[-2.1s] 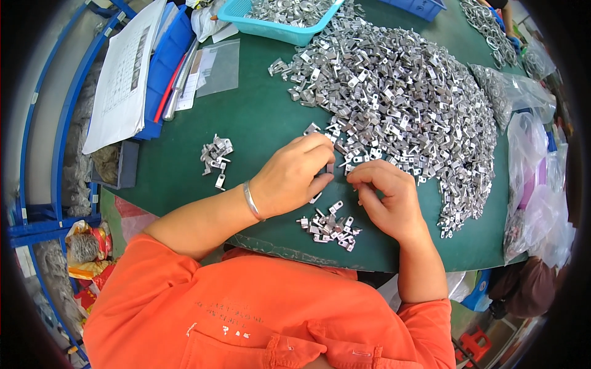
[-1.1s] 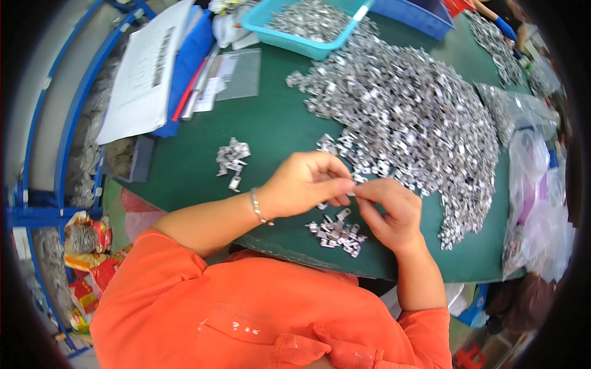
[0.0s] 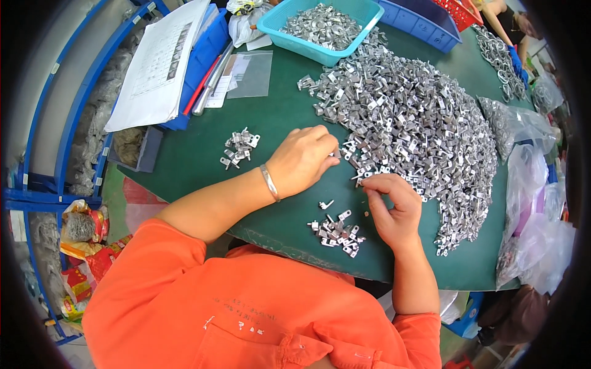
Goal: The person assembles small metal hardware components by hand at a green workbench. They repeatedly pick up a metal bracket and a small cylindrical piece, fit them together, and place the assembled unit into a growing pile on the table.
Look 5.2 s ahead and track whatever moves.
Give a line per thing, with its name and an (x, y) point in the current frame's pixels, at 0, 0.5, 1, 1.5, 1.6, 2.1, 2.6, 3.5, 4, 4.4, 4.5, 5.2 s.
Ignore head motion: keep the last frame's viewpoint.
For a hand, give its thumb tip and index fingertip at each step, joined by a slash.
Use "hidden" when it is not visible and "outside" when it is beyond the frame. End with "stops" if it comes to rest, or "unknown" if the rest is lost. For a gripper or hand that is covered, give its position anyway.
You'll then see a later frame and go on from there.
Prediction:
small metal bracket: (333, 154) (350, 191) hidden hidden hidden hidden hidden hidden hidden hidden hidden hidden
small metal bracket: hidden (335, 141) (335, 141) (334, 141) (335, 141) (357, 184) (332, 189) hidden hidden hidden hidden hidden
small metal bracket: hidden hidden hidden hidden hidden hidden (340, 165) (356, 188) (324, 200) hidden hidden hidden
small metal bracket: hidden hidden hidden hidden hidden hidden hidden hidden (344, 176) (352, 182) (352, 185) (294, 219)
left hand: (330, 162)/(328, 155) (342, 176)/(346, 179) (315, 161)/(323, 161) (323, 141)/(324, 133) (329, 142)/(329, 134) (349, 188)/(354, 189) (330, 174)/(336, 160) (339, 182)/(343, 180) (337, 182)/(342, 169) (346, 190)/(353, 173) (345, 192)/(353, 179) (341, 187)/(347, 180)
right hand: (371, 190)/(367, 184) (351, 199)/(356, 189) (366, 191)/(365, 185) (370, 189)/(367, 182) (372, 187)/(369, 180) (360, 191)/(363, 186) (360, 190)/(363, 182) (354, 196)/(362, 184) (349, 199)/(352, 186) (355, 191)/(359, 180) (355, 195)/(358, 185) (362, 187)/(365, 179)

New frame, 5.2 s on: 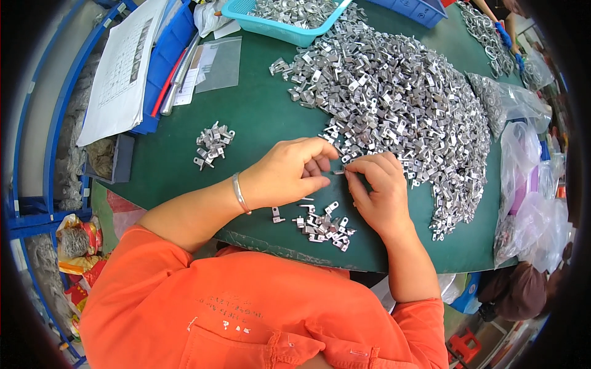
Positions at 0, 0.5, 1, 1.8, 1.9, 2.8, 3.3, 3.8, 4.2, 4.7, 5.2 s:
small metal bracket: (339, 172) (337, 168) (337, 181) (340, 187) (346, 183) hidden hidden hidden hidden hidden hidden
small metal bracket: hidden hidden hidden hidden hidden (331, 141) (339, 173) hidden hidden hidden hidden
small metal bracket: hidden hidden hidden hidden hidden hidden hidden hidden (337, 157) (325, 178) (343, 175)
left hand: (326, 177)/(331, 169) (327, 156)/(334, 165) (319, 175)/(325, 174) (320, 194)/(323, 172) (335, 195)/(336, 179) (324, 144)/(326, 137) (329, 164)/(335, 166) (326, 171)/(336, 161) (328, 159)/(334, 153) (324, 176)/(331, 166) (336, 184)/(338, 165)
right hand: (349, 174)/(351, 167) (350, 173)/(351, 161) (358, 182)/(355, 175) (347, 189)/(356, 186) (348, 187)/(358, 180) (333, 199)/(333, 192) (342, 183)/(347, 170) (361, 176)/(357, 171) (350, 173)/(351, 163) (339, 179)/(343, 170) (344, 182)/(349, 172)

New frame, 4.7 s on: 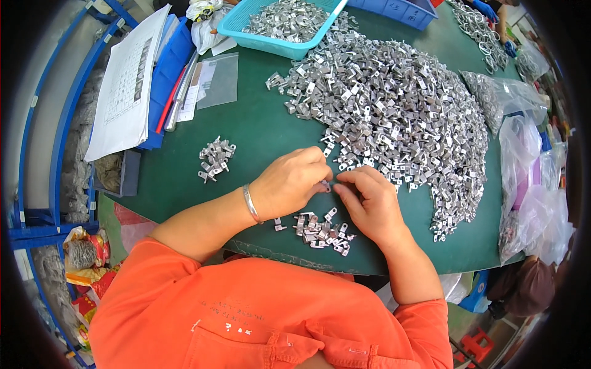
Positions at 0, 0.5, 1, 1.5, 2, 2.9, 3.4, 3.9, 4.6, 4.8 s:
small metal bracket: (324, 186) (340, 182) hidden hidden hidden hidden hidden hidden hidden hidden
small metal bracket: hidden hidden hidden hidden hidden (344, 175) (323, 213) hidden hidden hidden
small metal bracket: hidden hidden hidden hidden hidden hidden hidden (328, 167) (338, 186) (285, 156)
left hand: (323, 184)/(329, 175) (334, 191)/(335, 173) (323, 162)/(326, 152) (329, 167)/(335, 166) (329, 185)/(337, 170) (335, 183)/(338, 166) (313, 214)/(317, 203) (324, 175)/(327, 161) (329, 186)/(333, 180) (273, 153)/(275, 150)
right hand: (337, 187)/(341, 178) (342, 189)/(346, 179) (332, 204)/(329, 195) (342, 187)/(344, 177) (343, 195)/(344, 189) (354, 177)/(350, 169) (345, 209)/(342, 206) (352, 169)/(353, 159) (343, 187)/(342, 179) (351, 178)/(353, 168)

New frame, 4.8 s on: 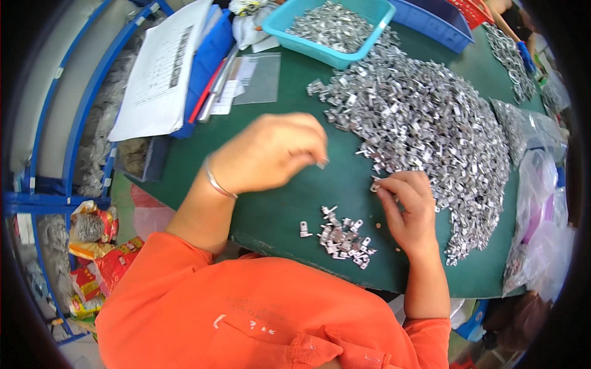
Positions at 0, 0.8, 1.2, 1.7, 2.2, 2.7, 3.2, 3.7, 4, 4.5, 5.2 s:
small metal bracket: hidden hidden hidden hidden (372, 187) (369, 192) (356, 196) hidden hidden hidden hidden
small metal bracket: hidden hidden hidden hidden hidden hidden (408, 196) (384, 180) (373, 192) (373, 205) (374, 191)
left hand: (309, 160)/(313, 158) (363, 200)/(365, 185) (357, 198)/(365, 188) (336, 221)/(342, 225) (358, 195)/(364, 183) (361, 199)/(365, 186) (342, 197)/(348, 198) (354, 206)/(359, 196) (361, 205)/(366, 188) (357, 204)/(366, 198) (358, 198)/(365, 184)
right hand: (379, 194)/(383, 185) (370, 203)/(371, 186) (369, 207)/(367, 189) (404, 196)/(405, 188) (379, 194)/(382, 185) (369, 204)/(375, 189) (409, 194)/(414, 189) (387, 192)/(392, 180) (376, 200)/(378, 185) (372, 212)/(373, 200) (381, 193)/(376, 187)

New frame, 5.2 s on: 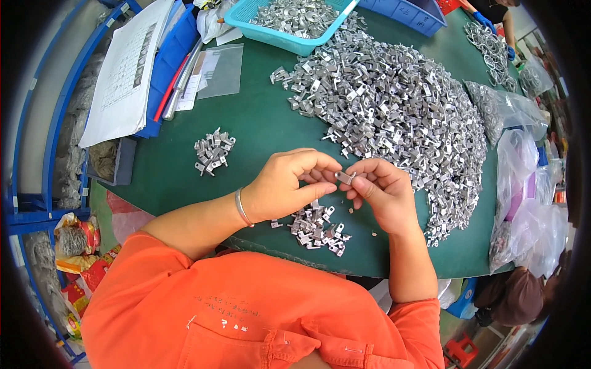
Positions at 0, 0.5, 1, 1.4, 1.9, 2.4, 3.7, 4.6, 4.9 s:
small metal bracket: (344, 177) (341, 188) (210, 140) hidden hidden hidden hidden hidden hidden
small metal bracket: hidden hidden hidden hidden hidden (335, 176) (342, 191) (308, 202) hidden
left hand: (329, 185)/(335, 170) (327, 192)/(332, 185) (206, 137)/(212, 133) (329, 184)/(333, 173) (308, 208)/(315, 209) (324, 185)/(334, 166) (328, 197)/(336, 180) (297, 212)/(302, 198) (276, 221)/(294, 191)
right hand: (353, 178)/(346, 173) (346, 194)/(344, 188) (361, 187)/(356, 183) (356, 175)/(342, 178) (350, 181)/(345, 172) (342, 177)/(336, 177) (347, 178)/(339, 188) (351, 173)/(353, 167) (364, 152)/(367, 143)

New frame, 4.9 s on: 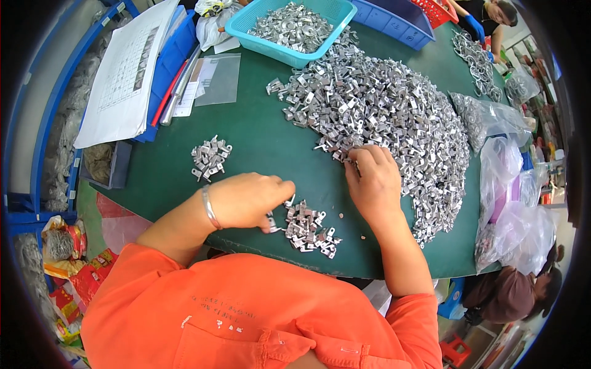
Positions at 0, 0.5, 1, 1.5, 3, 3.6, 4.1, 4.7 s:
small metal bracket: hidden (328, 186) (325, 191) (322, 214) hidden hidden hidden hidden
small metal bracket: hidden hidden hidden (340, 169) (325, 181) hidden hidden hidden
small metal bracket: hidden hidden hidden hidden hidden hidden (327, 171) (307, 173)
left hand: (268, 226)/(286, 197) (318, 195)/(320, 182) (314, 192)/(318, 186) (312, 211)/(318, 207) (314, 188)/(321, 170) (230, 144)/(235, 141) (303, 176)/(306, 159) (291, 163)/(297, 163)
right hand: (352, 160)/(355, 153) (335, 189)/(345, 165) (329, 196)/(331, 189) (346, 174)/(342, 165) (335, 178)/(326, 179) (343, 169)/(351, 162) (338, 174)/(340, 169) (343, 185)/(338, 172)

